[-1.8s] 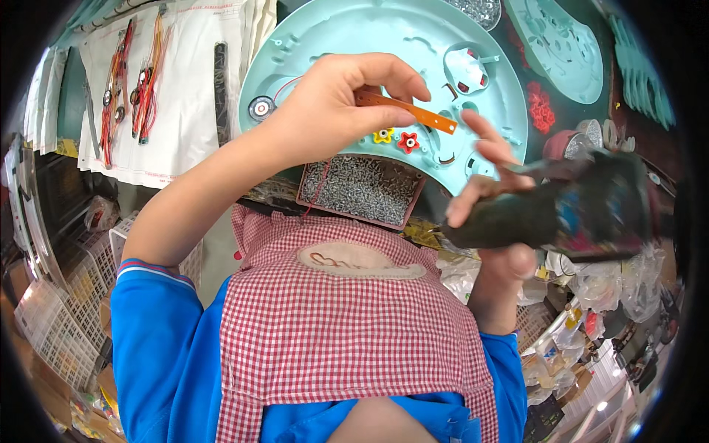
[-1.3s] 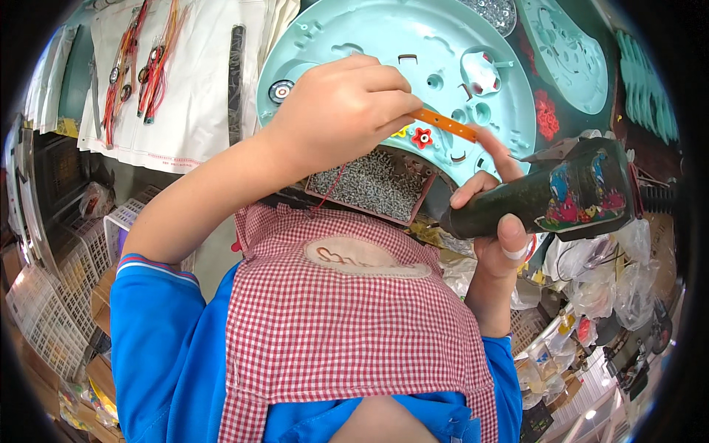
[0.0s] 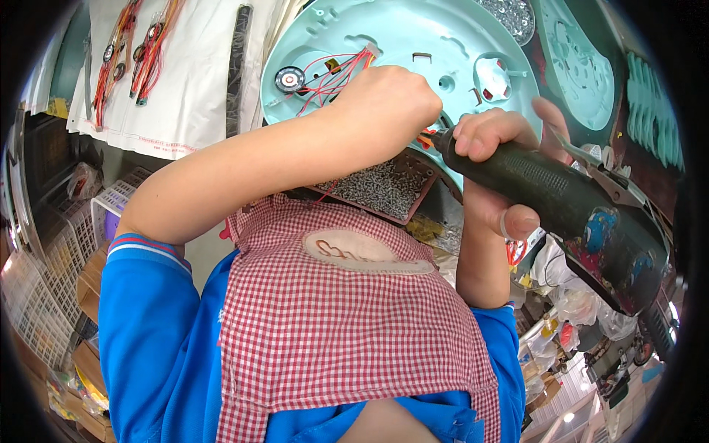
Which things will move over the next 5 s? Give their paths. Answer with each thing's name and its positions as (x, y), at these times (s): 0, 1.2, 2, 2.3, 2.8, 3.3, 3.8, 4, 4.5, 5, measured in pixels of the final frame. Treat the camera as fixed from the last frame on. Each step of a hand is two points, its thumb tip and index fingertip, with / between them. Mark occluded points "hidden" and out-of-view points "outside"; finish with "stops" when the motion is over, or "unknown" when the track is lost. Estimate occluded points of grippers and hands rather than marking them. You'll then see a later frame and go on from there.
black electric screwdriver: (551, 203) (545, 260) (567, 259) (567, 237) (566, 213) (566, 201) (535, 182) (569, 188) (614, 189) (621, 138)
orange circuit board strip: (422, 134) (426, 137) (426, 137) (423, 137) (425, 139) (412, 129) (398, 126) (426, 138) stops
small round wired speaker: (290, 79) (290, 79) (290, 79) (290, 79) (290, 79) (290, 79) (290, 79) (354, 81) (484, 111) (480, 122)
left hand: (397, 119)/(399, 117) (387, 192)/(392, 185) (416, 167)/(420, 158) (406, 123)/(408, 121) (409, 129)/(408, 125) (400, 146)/(403, 119) (382, 138)/(390, 110) (315, 103)/(312, 85) (473, 117)/(483, 102) (472, 125)/(482, 119)
right hand: (526, 271)/(539, 87) (556, 338)/(595, 193) (565, 344)/(618, 199) (548, 310)/(589, 158) (564, 292)/(588, 130) (586, 303)/(613, 117) (509, 255)/(523, 58) (588, 282)/(601, 97) (631, 261)/(651, 164) (646, 202)/(647, 111)

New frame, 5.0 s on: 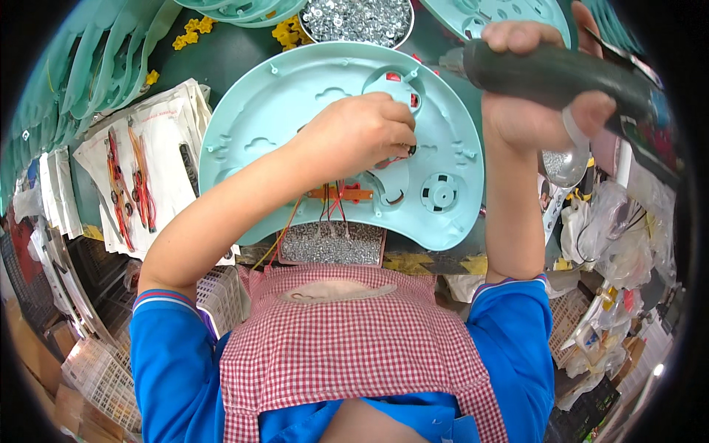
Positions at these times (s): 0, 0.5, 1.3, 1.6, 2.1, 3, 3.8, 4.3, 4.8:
black electric screwdriver: (559, 75) (525, 8) (568, 219) (563, 235) (557, 235) (535, 230) (497, 198) (593, 202) (523, 259)
small round wired speaker: (408, 148) (404, 155) hidden hidden hidden (405, 155) (392, 161) (392, 161) hidden
turquoise plastic toy shell: (343, 138) (343, 138) (343, 138) (343, 138) (343, 138) (343, 138) (343, 138) (343, 138) (328, 140)
left hand: (402, 155)/(410, 144) (392, 56)/(393, 45) (409, 157)/(418, 147) (406, 157)/(418, 148) (395, 163)/(406, 154) (400, 170)/(395, 159) (372, 161)/(369, 155) (294, 222)/(303, 158) (314, 210)/(316, 158)
right hand: (632, 148)/(576, 7) (577, 15)/outside (576, 309)/(600, 119) (553, 332)/(592, 128) (539, 321)/(567, 115) (554, 335)/(580, 112) (489, 280)/(483, 65) (609, 216)/(602, 157) (352, 207)/(321, 198)

